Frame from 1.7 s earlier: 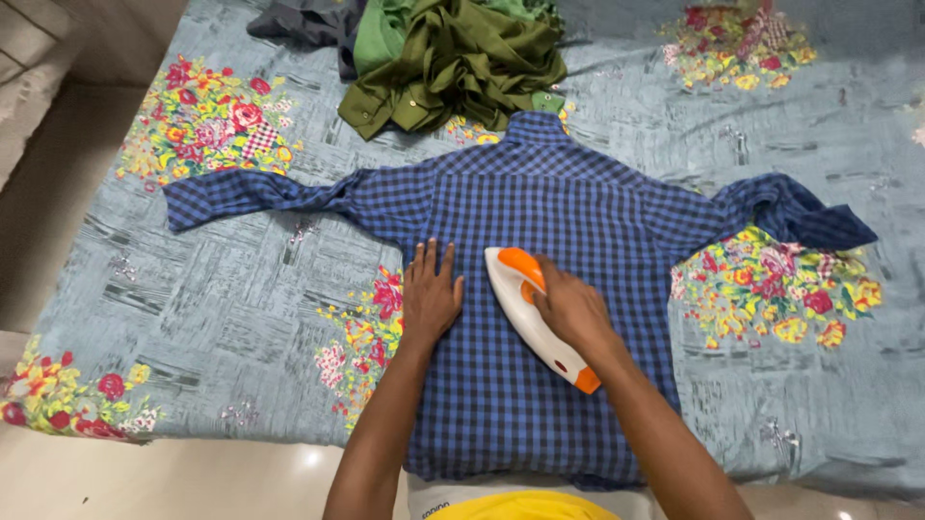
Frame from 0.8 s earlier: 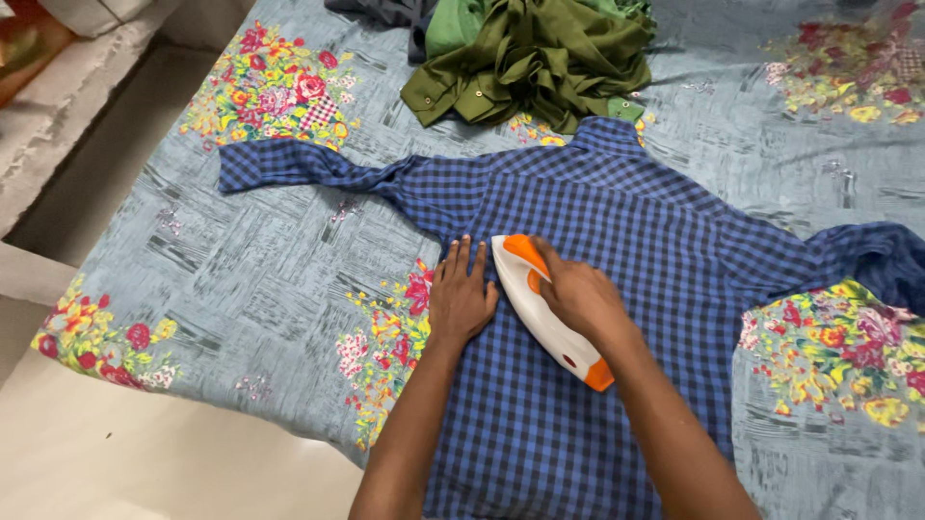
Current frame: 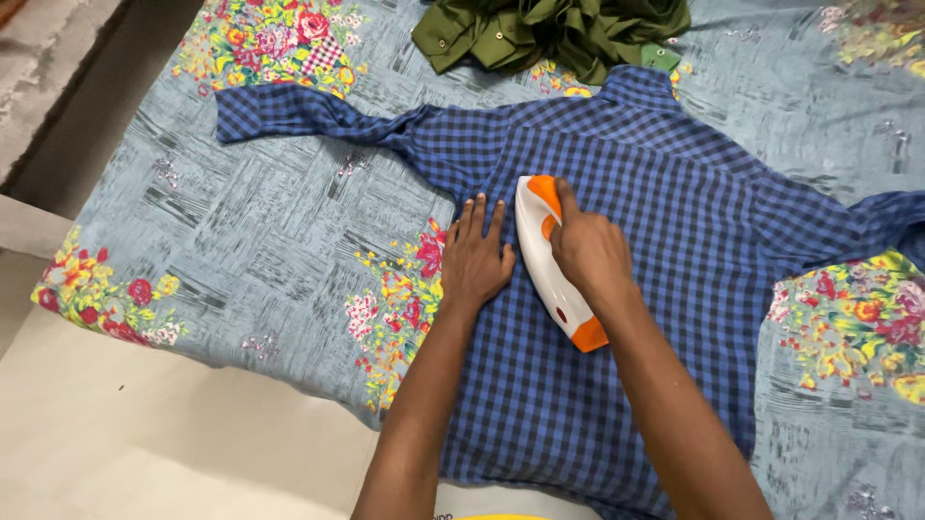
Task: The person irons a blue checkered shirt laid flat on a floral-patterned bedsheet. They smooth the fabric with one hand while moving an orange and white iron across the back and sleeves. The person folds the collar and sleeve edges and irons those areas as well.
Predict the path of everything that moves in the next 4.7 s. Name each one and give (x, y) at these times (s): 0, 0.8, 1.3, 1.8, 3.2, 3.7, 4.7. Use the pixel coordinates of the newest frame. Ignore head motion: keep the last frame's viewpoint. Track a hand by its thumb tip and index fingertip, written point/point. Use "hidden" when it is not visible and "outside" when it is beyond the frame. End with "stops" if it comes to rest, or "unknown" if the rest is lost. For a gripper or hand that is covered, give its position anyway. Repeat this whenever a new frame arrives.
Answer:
orange and white iron: (556, 260) (627, 230) (594, 210) (581, 206) (554, 229) (553, 250) (555, 318)
left hand: (507, 246)/(497, 200) (510, 246)/(499, 199) (515, 220)/(512, 169) (491, 206)/(484, 162) (489, 208)/(486, 160) (488, 195)/(481, 164) (493, 194)/(483, 166)
right hand: (561, 225)/(566, 178) (626, 191)/(647, 143) (593, 175)/(604, 126) (579, 173)/(587, 119) (553, 207)/(550, 152) (555, 229)/(546, 173) (564, 309)/(528, 253)

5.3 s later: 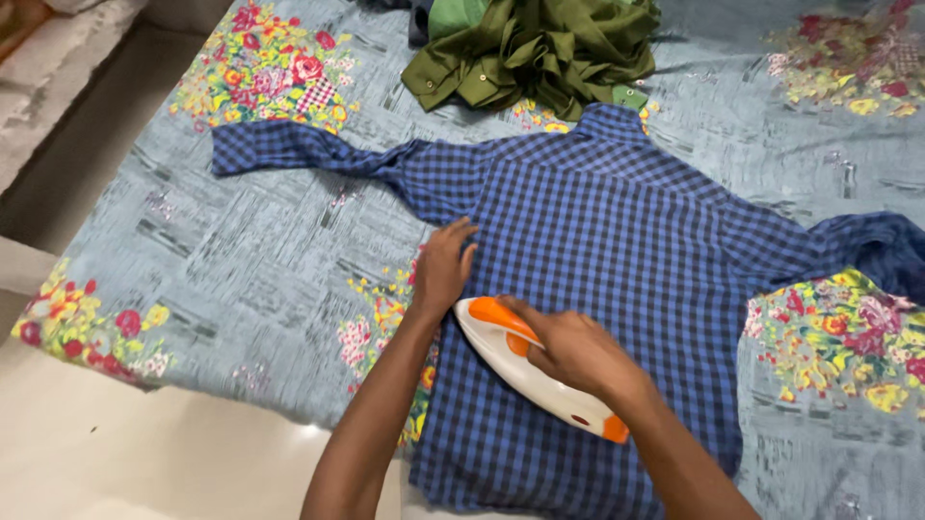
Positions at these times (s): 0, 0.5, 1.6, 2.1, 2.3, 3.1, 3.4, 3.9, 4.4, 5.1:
orange and white iron: (536, 365) (536, 435) (673, 455) (666, 433) (711, 441) (680, 327) (661, 297) (729, 310) (737, 286) (672, 227)
left hand: (475, 248)/(475, 228) (486, 290)/(487, 266) (524, 304)/(534, 275) (596, 347)/(600, 306) (600, 349)/(601, 306) (610, 272)/(616, 237) (615, 265)/(618, 232) (616, 263)/(618, 229) (616, 260)/(621, 220) (623, 225)/(626, 189)
right hand: (538, 354)/(506, 298) (536, 431)/(491, 374) (675, 456)/(691, 380) (673, 404)/(681, 349) (721, 417)/(735, 363) (681, 295)/(697, 249) (666, 267)/(680, 220) (740, 281)/(757, 237) (739, 246)/(766, 206) (678, 197)/(696, 159)

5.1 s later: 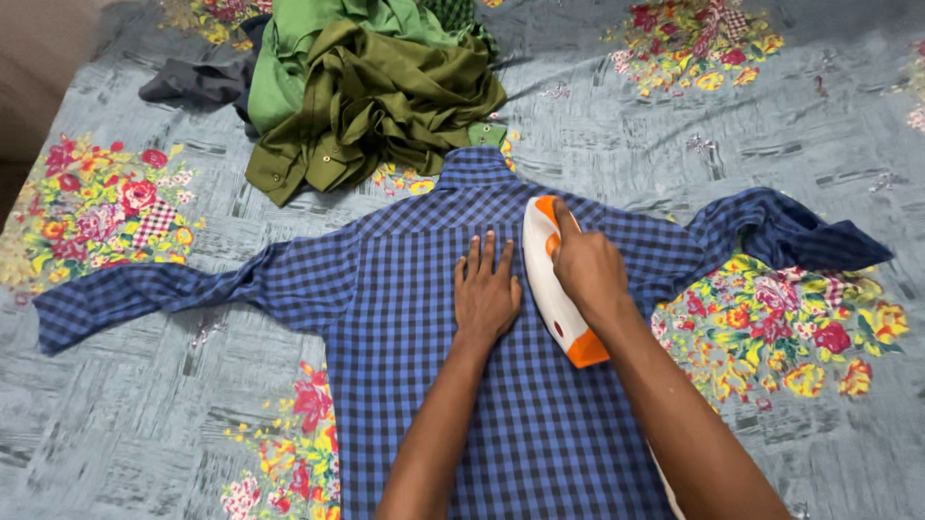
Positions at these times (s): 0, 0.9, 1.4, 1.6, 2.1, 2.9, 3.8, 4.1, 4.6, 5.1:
orange and white iron: (559, 277) (635, 288) (663, 294) (677, 317) (582, 481) (585, 478) (668, 462) (687, 489) outside outside
left hand: (516, 280)/(508, 242) (514, 279)/(508, 241) (515, 290)/(507, 252) (514, 345)/(504, 303) (512, 423)/(503, 377) (513, 430)/(505, 385) (512, 427)/(504, 386) (513, 428)/(505, 386) (497, 495)/(494, 448) (499, 507)/(487, 457)
right hand: (555, 245)/(562, 201) (633, 251)/(641, 210) (671, 257)/(686, 211) (670, 275)/(678, 223) (567, 440)/(564, 378) (580, 442)/(568, 381) (671, 432)/(670, 371) (691, 457)/(691, 393) outside/(618, 481) outside/(597, 482)

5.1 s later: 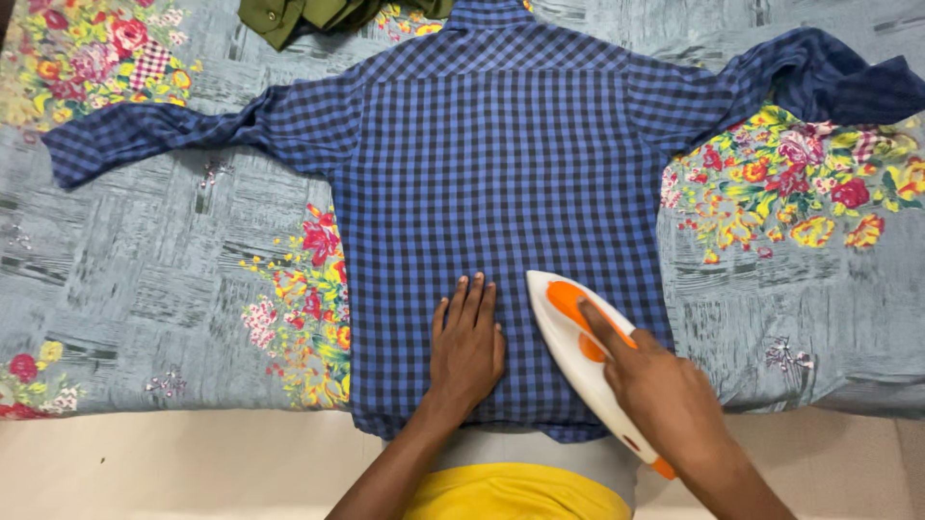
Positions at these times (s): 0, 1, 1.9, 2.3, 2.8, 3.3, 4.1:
orange and white iron: (600, 367) (643, 360) (577, 348) (569, 313) (610, 291) (544, 270) (523, 343)
left hand: (496, 328)/(488, 286) (456, 319)/(442, 274) (430, 317)/(409, 278) unknown
right hand: (610, 367)/(589, 298) (643, 384)/(621, 321) (569, 352)/(573, 325) (555, 294)/(570, 277) (595, 264)/(619, 243) (523, 270)/(525, 247) (517, 358)/(498, 332)

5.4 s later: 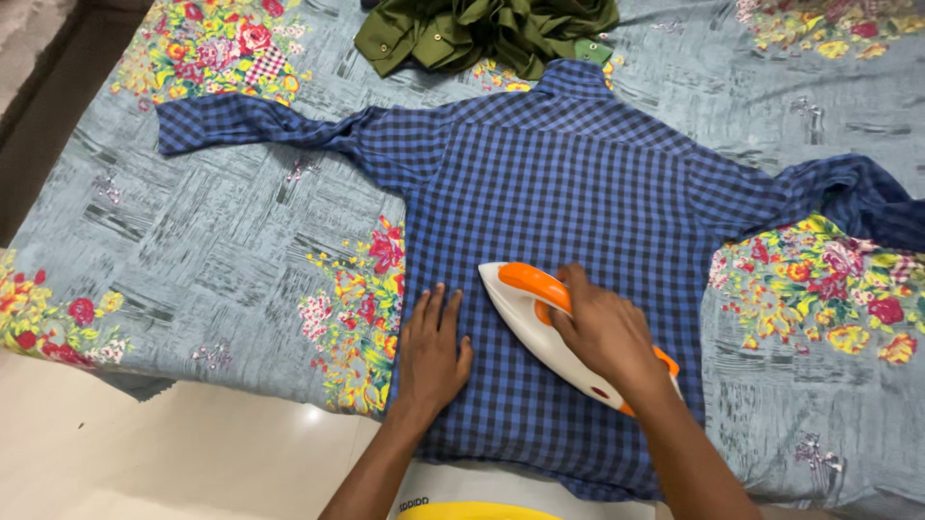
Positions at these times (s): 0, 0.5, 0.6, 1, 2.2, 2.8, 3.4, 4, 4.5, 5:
orange and white iron: (571, 334) (534, 298) (522, 286) (505, 261) (498, 184) (519, 184) (593, 198) (620, 196) (650, 217) (677, 234)
left hand: (466, 339)/(455, 292) (471, 223)/(461, 186) (465, 224)/(457, 189) (454, 219)/(445, 184) (458, 213)/(446, 174) stops
right hand: (555, 311)/(566, 277) (535, 270)/(538, 228) (517, 253)/(524, 212) (499, 228)/(505, 190) (501, 149)/(506, 116) (526, 151)/(530, 112) (604, 159)/(622, 127) (634, 161)/(655, 130) (665, 181)/(691, 151) (695, 201)/(722, 169)

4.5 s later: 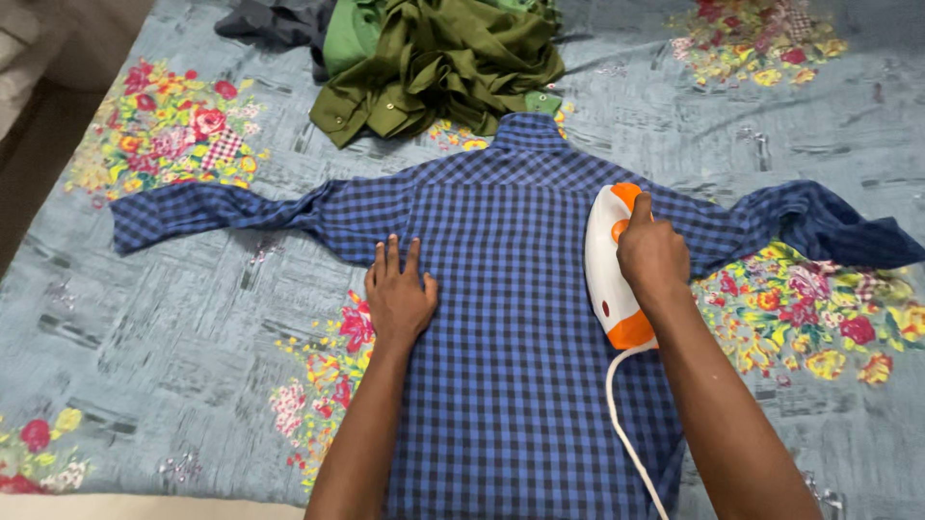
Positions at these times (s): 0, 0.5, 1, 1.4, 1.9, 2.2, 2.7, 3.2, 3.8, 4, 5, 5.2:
orange and white iron: (620, 263) (648, 278) (675, 298) (614, 314) (500, 284) (481, 280) (461, 250) (510, 330) (597, 427) (674, 474) (848, 322) (844, 316)
right hand: (629, 228)/(650, 197) (660, 245)/(682, 212) (689, 266)/(711, 231) (620, 297)/(621, 255) (497, 262)/(493, 223) (478, 261)/(471, 219) (465, 222)/(464, 188) (512, 312)/(499, 262) (616, 425)/(580, 364) (692, 468)/(662, 409) (807, 353)/(915, 351) (793, 360)/(896, 365)

